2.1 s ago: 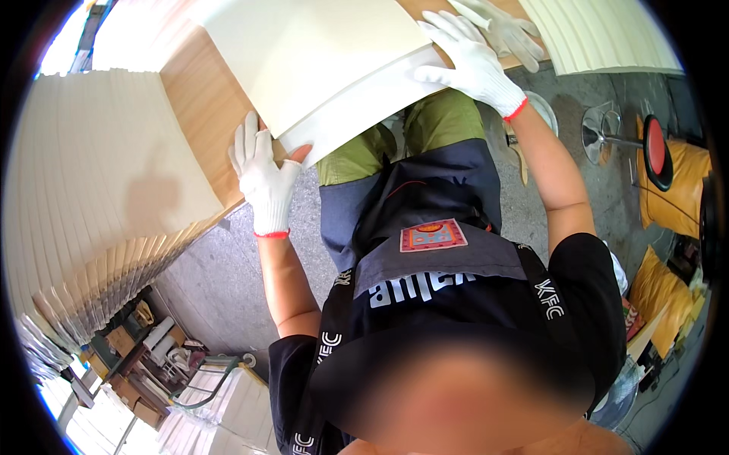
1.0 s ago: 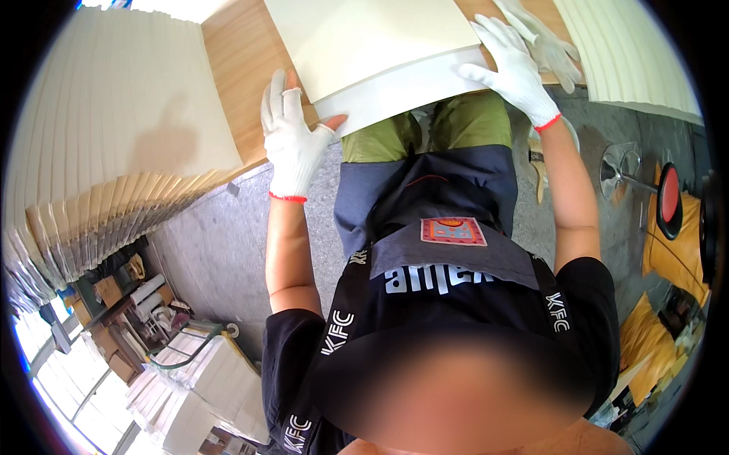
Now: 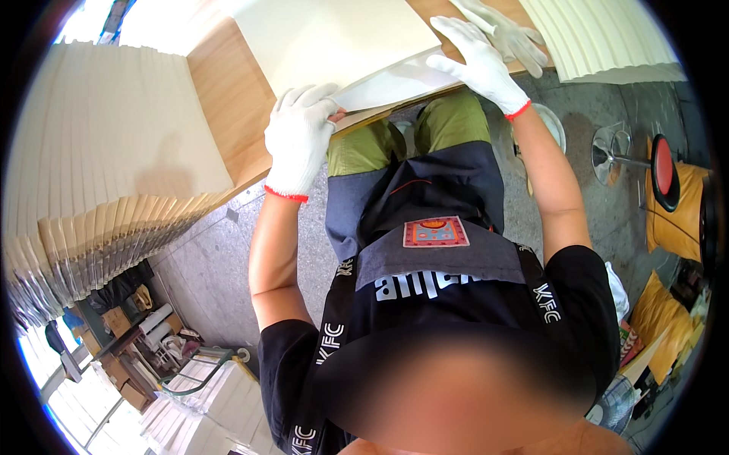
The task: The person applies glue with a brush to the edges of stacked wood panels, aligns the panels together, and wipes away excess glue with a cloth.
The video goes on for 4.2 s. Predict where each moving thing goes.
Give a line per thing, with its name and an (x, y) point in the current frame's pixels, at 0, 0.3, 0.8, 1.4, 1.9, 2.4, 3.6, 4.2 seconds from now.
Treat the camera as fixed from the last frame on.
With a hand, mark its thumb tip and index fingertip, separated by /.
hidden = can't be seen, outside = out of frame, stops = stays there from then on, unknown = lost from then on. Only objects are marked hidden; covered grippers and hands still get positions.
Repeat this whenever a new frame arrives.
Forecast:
printed paper label strip with white back: (382, 89) (386, 81) (360, 67) (360, 66) (360, 67) (346, 67) (356, 58) (356, 58)
spare white glove with red cuff: (508, 34) (508, 34) (508, 34) (508, 34) (508, 34) (448, 34) (294, 125) (426, 40)
left hand: (337, 114)/(335, 109) (325, 113)/(325, 106) (321, 89)/(308, 92) (311, 93)/(293, 98) (314, 85)/(354, 54) (320, 70)/(368, 46) (335, 59)/(366, 37) (313, 76)/(361, 42)
right hand: (430, 63)/(436, 21) (417, 55)/(409, 35) (397, 49)/(402, 45) (389, 43)/(397, 38) (382, 41)/(392, 35) (459, 35)/(449, 27) (306, 132)/(295, 124) (436, 34)/(427, 31)

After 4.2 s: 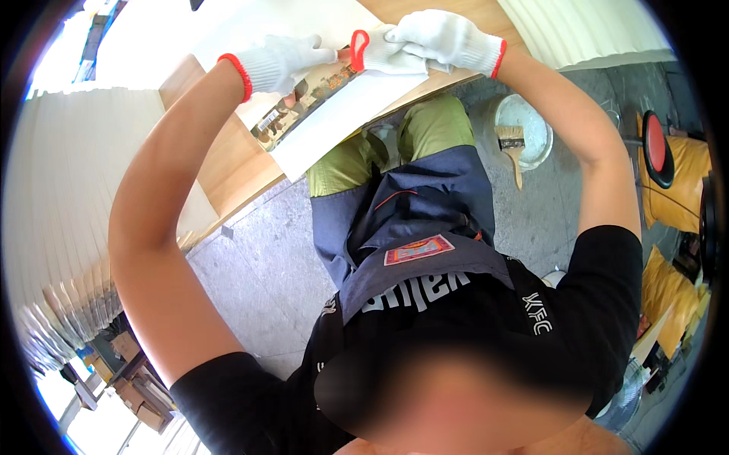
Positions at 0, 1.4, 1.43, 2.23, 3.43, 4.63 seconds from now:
pale wood panel: (290, 32) (284, 37) (283, 38) (253, 41) hidden hidden
printed paper label strip with white back: (313, 93) (328, 85) (325, 86) (296, 102) hidden hidden
spare white glove with red cuff: (390, 52) (461, 19) stops
left hand: (283, 100)/(328, 57) (271, 123)/(283, 116) (272, 121)/(281, 115) (234, 132)/(238, 119) unknown
right hand: (404, 40)/(395, 37) (406, 29)/(377, 35) (406, 28)/(376, 35) outside unknown

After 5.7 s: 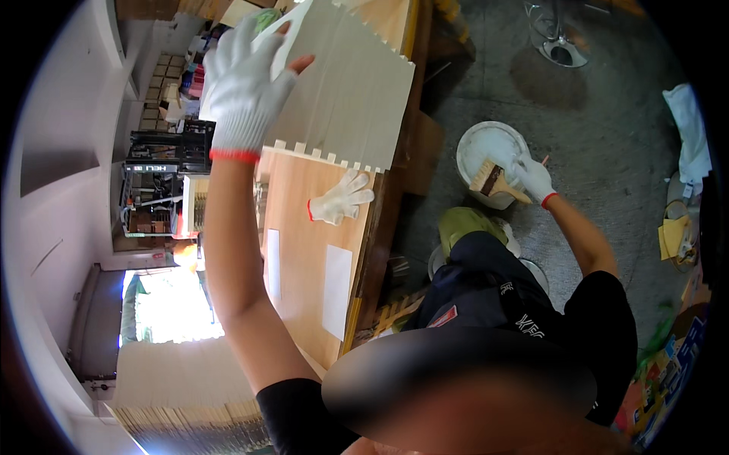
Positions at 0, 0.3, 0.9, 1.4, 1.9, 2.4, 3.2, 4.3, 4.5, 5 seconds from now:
wide wooden glue brush: (494, 182) (495, 183) (494, 181) (361, 49) (329, 30) (329, 33) (328, 39) (320, 59) (420, 95) (506, 165)
left hand: (295, 58)/(278, 26) (322, 24)/outside (230, 95)/(234, 79) (251, 111)/(257, 89) (244, 126)/(256, 110) (245, 121)/(258, 91) (250, 114)/(261, 90) (251, 114)/(261, 96) (241, 120)/(244, 113) (238, 146)/(257, 146)
right hand: (515, 166)/(517, 161) (517, 172)/(518, 167) (507, 193)/(508, 174) (413, 74)/(388, 53) (391, 14)/(371, 9) outside (372, 61)/(351, 37) (371, 84)/(351, 56) (448, 137)/(436, 108) (511, 185)/(507, 163)

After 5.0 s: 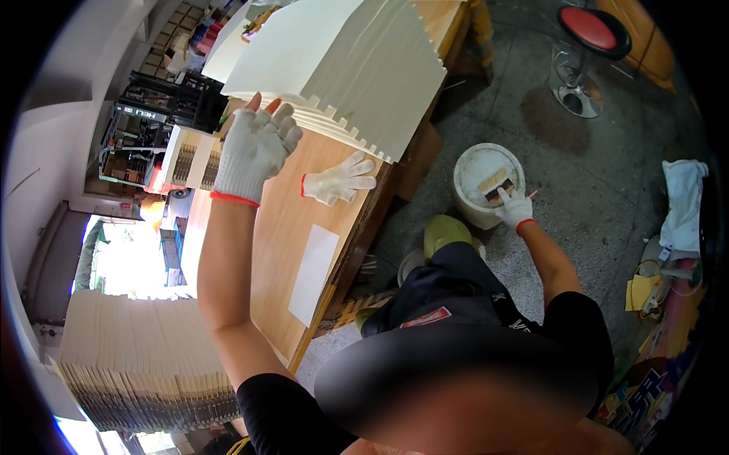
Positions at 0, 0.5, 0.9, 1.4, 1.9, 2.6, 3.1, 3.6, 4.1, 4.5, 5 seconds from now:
pale wood panel: (294, 48) (300, 29) (298, 28) (265, 159) (256, 266) (246, 297) stops
wide wooden glue brush: (499, 189) (502, 189) (496, 206) stops
left hand: (255, 97)/(275, 102) (242, 68)/(267, 72) (257, 70)/(276, 64) (206, 131)/(222, 117) (251, 291)/(250, 280) (311, 314)/(292, 314) (311, 320)/(295, 315) (310, 320)/(294, 316) (312, 318)/(295, 316) (312, 319)/(294, 315) (306, 317)/(291, 314)
right hand: (500, 208)/(501, 187) (478, 219)/(475, 202) (374, 78)/(336, 68) (374, 39)/(367, 33) (282, 205)/(292, 207) (322, 236)/(320, 209) (340, 247)/(326, 218) stops

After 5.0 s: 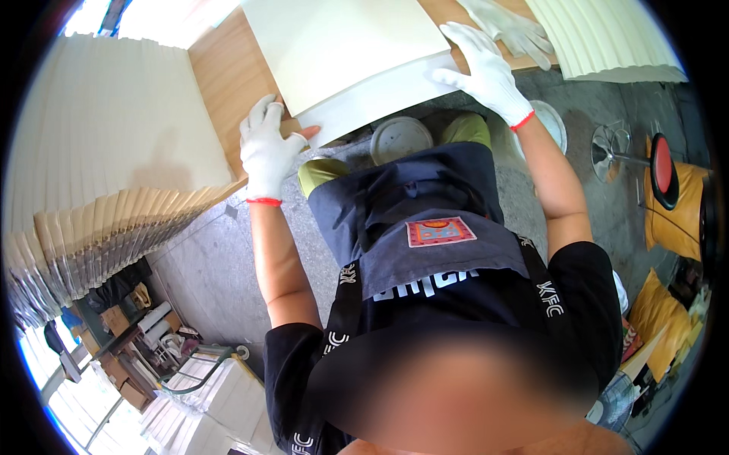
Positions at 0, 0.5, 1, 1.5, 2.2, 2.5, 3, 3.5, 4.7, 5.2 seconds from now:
printed paper label strip with white back: (379, 97) (377, 97) (379, 98) (377, 93) (391, 88) (359, 71) (357, 74) (356, 73) (361, 66) (361, 66)
spare white glove with red cuff: (510, 28) (510, 28) (510, 28) (510, 28) (510, 28) (510, 28) (510, 28) (510, 28) (348, 86) (435, 57)
left hand: (305, 124)/(280, 109) (296, 111)/(276, 100) (310, 127)/(289, 118) (307, 125)/(286, 117) (327, 115)/(334, 96) (310, 86)/(305, 84) (309, 87)/(300, 90) (312, 79)/(368, 51) (347, 65)/(391, 46) (337, 67)/(388, 45)
right hand: (437, 71)/(446, 29) (435, 73)/(443, 29) (436, 75)/(449, 32) (435, 74)/(447, 30) (410, 55)/(417, 49) (402, 48)/(425, 39) (400, 45)/(416, 43) (399, 38)/(407, 31) (360, 95)/(349, 86) (450, 56)/(426, 46)

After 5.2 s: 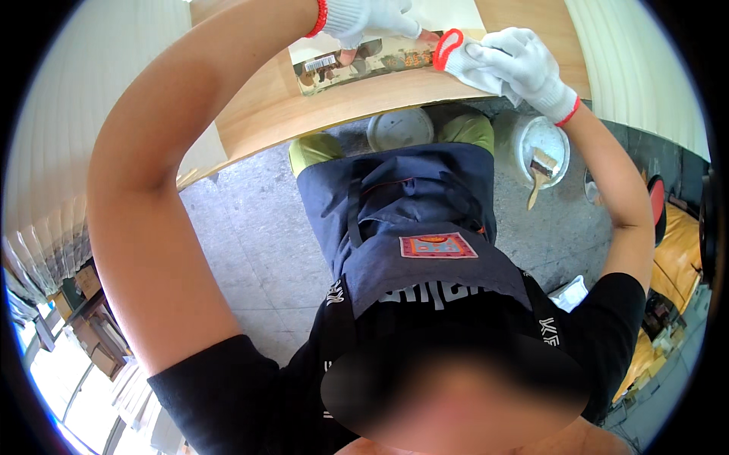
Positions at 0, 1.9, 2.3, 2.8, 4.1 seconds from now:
pale wood panel: (387, 11) (387, 11) (387, 11) outside hidden
printed paper label strip with white back: (382, 59) (382, 59) (382, 59) (374, 35) hidden
spare white glove with red cuff: (473, 63) (543, 45) stops
left hand: (359, 48)/(422, 36) (348, 39)/(396, 29) (360, 84)/(373, 52) (290, 55)/(302, 51) unknown
right hand: (486, 64)/(465, 49) (481, 41)/(482, 29) (459, 45)/(449, 27) (488, 31)/(457, 21) unknown

